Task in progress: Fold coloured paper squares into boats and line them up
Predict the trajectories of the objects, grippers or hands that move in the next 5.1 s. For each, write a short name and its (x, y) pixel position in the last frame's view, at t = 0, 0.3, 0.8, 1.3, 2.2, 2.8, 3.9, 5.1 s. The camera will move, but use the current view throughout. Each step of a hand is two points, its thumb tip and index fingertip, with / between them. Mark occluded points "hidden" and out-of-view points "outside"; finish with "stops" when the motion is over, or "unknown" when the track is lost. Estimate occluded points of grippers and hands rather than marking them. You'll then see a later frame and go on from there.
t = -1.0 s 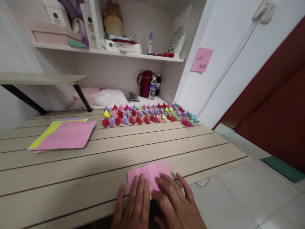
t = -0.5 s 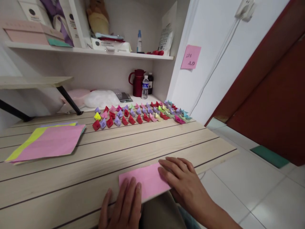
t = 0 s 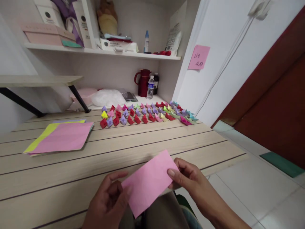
pink folded paper: (150, 182) (149, 172) (153, 177) (151, 181) (147, 181) (145, 180) (144, 177) (147, 177)
left hand: (131, 184)/(127, 176) (134, 173)/(128, 165) (124, 182)/(129, 170) (149, 206)/(155, 189) (146, 210)/(148, 190) (147, 209)/(146, 193) (147, 208)/(151, 188) (140, 206)/(147, 191)
right hand: (168, 171)/(174, 181) (164, 160)/(170, 171) (166, 174)/(170, 174) (168, 179)/(161, 177) (163, 180)/(162, 180) (158, 171)/(165, 175) (159, 192)/(151, 174) (176, 187)/(164, 174)

